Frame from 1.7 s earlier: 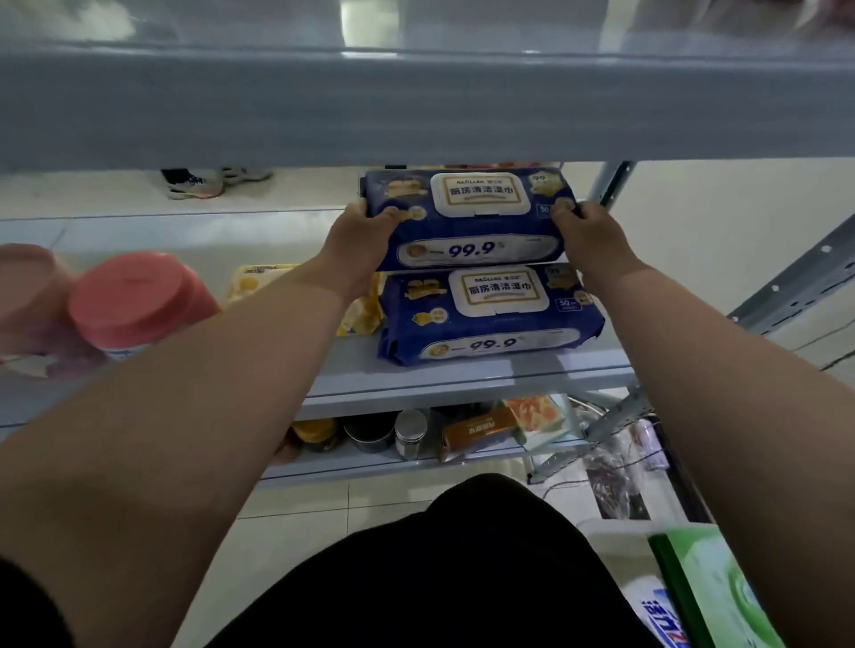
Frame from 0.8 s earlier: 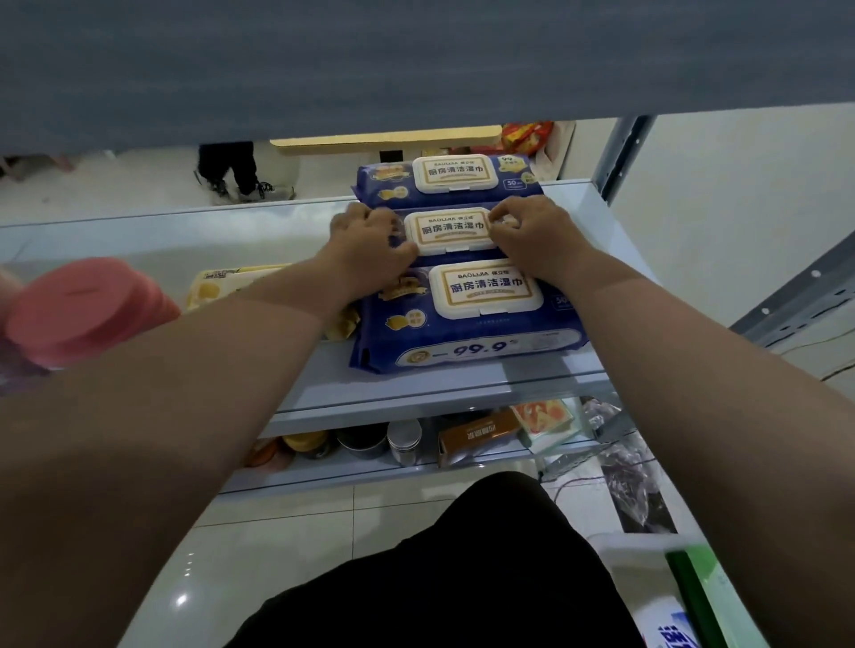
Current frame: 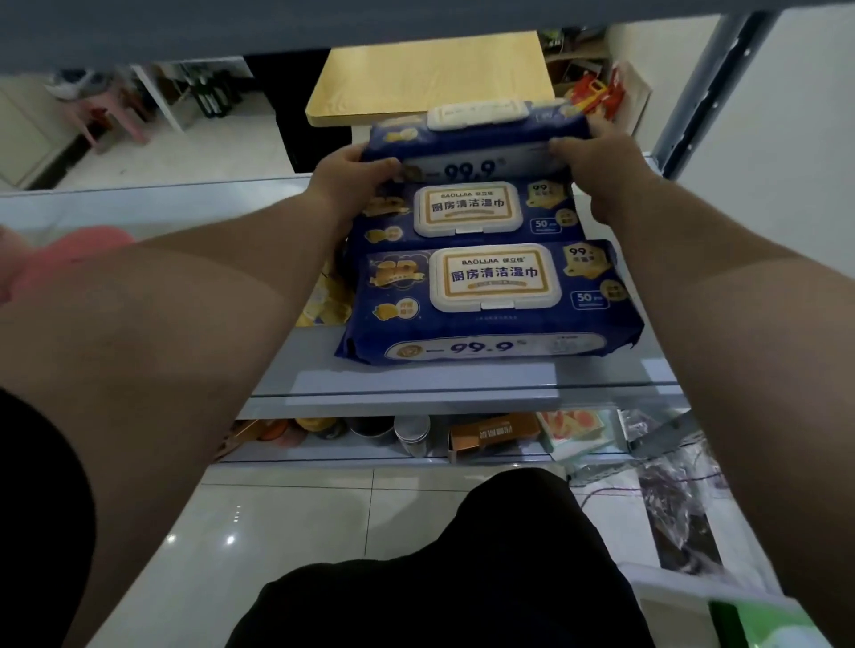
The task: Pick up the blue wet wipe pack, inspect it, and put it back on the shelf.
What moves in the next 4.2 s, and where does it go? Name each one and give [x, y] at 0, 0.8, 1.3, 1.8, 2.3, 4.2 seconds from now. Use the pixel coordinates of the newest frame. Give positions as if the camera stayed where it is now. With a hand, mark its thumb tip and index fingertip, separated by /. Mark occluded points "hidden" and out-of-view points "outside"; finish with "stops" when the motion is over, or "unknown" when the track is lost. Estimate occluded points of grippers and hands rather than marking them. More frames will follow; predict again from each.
blue wet wipe pack: [474, 142] [413, 201] [219, 378] outside outside outside
left hand: [397, 165]/[392, 157] [274, 209]/[271, 223] [75, 391]/[147, 354] outside outside outside
right hand: [551, 144]/[554, 127] [556, 160]/[570, 193] [427, 352]/[464, 322] [212, 591]/[306, 490] outside/[295, 541] [184, 637]/outside

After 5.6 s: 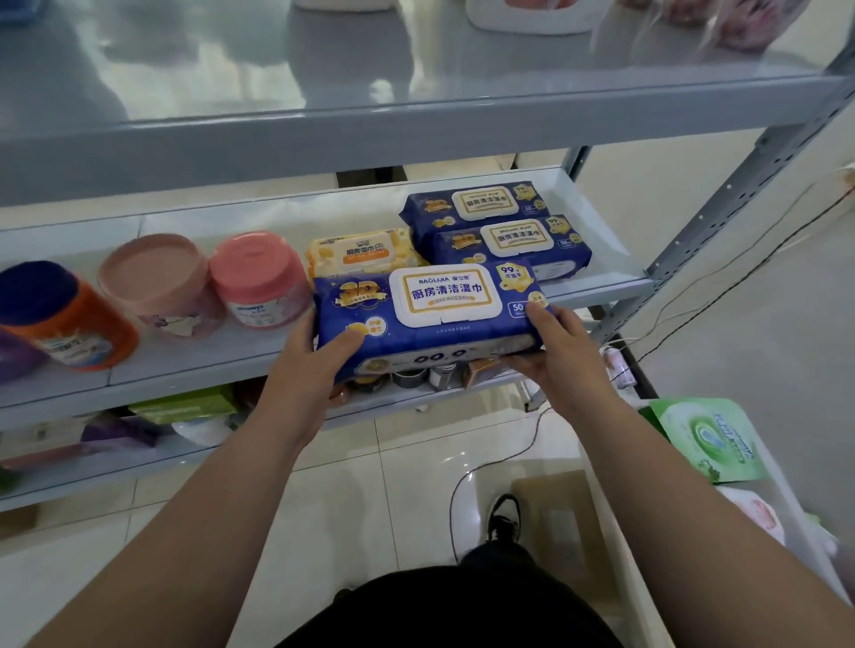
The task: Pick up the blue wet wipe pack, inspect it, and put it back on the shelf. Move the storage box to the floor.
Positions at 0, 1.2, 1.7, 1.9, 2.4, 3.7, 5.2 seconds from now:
blue wet wipe pack: [432, 314] [489, 166] [473, 156] [471, 162] [470, 172] hidden hidden
left hand: [368, 324]/[343, 299] [447, 159]/[436, 154] [434, 166]/[413, 139] [431, 167]/[414, 145] [441, 193]/[415, 160] [531, 289]/[512, 266] [765, 555]/[739, 521]
right hand: [528, 307]/[529, 311] [532, 151]/[544, 158] [511, 137]/[525, 137] [508, 148]/[531, 145] [523, 172]/[532, 156] [560, 284]/[543, 273] [797, 619]/[790, 593]

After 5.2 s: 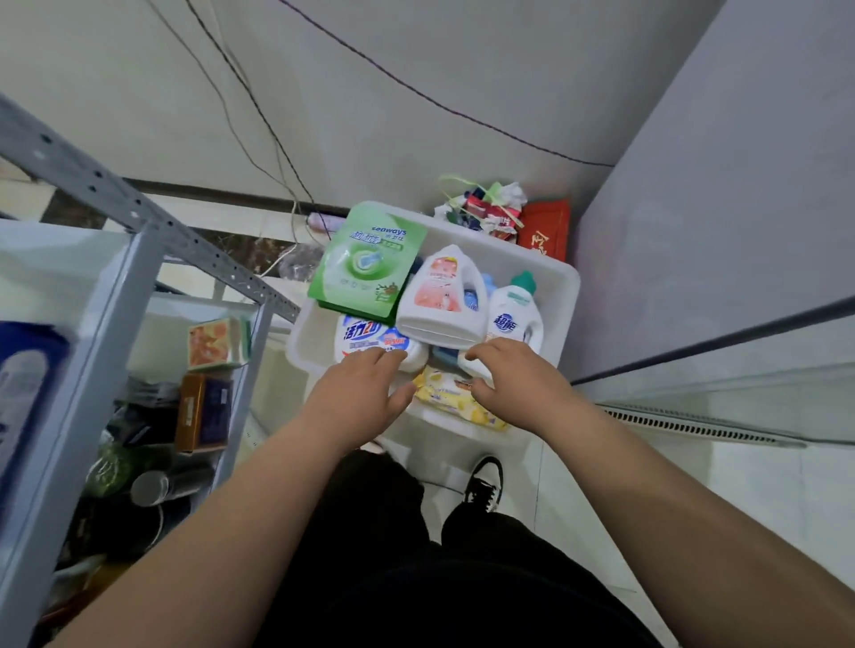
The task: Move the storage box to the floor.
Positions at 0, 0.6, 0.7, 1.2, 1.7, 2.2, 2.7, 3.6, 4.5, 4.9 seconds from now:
white plastic storage box: [434, 327] [432, 326] [432, 328] [430, 329] [420, 365] [368, 516] outside outside outside outside
left hand: [413, 382]/[399, 352] [331, 263]/[315, 258] [334, 261]/[328, 270] [327, 270]/[323, 276] [282, 365]/[279, 371] outside outside outside outside outside
right hand: [477, 375]/[467, 351] [530, 346]/[551, 336] [531, 348]/[548, 338] [545, 345]/[548, 336] [553, 329]/[542, 319] [449, 401]/[438, 405] outside outside outside outside

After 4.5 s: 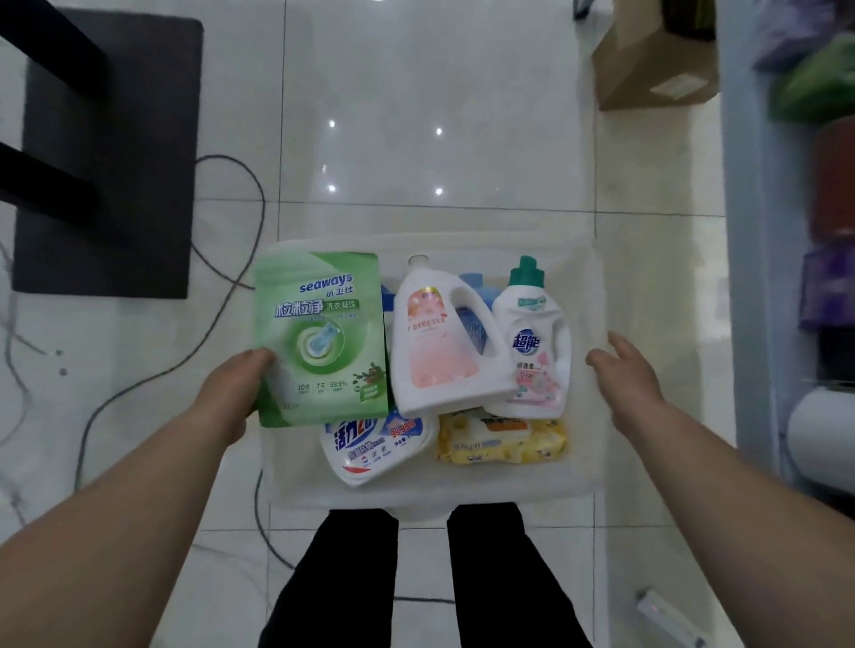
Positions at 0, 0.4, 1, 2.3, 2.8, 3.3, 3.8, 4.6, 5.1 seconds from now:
white plastic storage box: [430, 374] [444, 341] [443, 336] [434, 334] [434, 323] [430, 248] [507, 215] [627, 170] [662, 153]
left hand: [269, 357]/[275, 357] [327, 329]/[333, 332] [337, 334]/[341, 330] [375, 387]/[352, 385] [371, 426]/[371, 417] [357, 332]/[342, 333] [412, 247]/[389, 250] [534, 162]/[541, 159] [591, 170]/[582, 163]
right hand: [593, 353]/[610, 330] [557, 328]/[574, 311] [547, 327]/[565, 308] [513, 398]/[540, 374] [505, 402]/[535, 384] [505, 339]/[515, 323] [522, 338]/[526, 334] [572, 271]/[578, 286] [620, 234]/[601, 257]

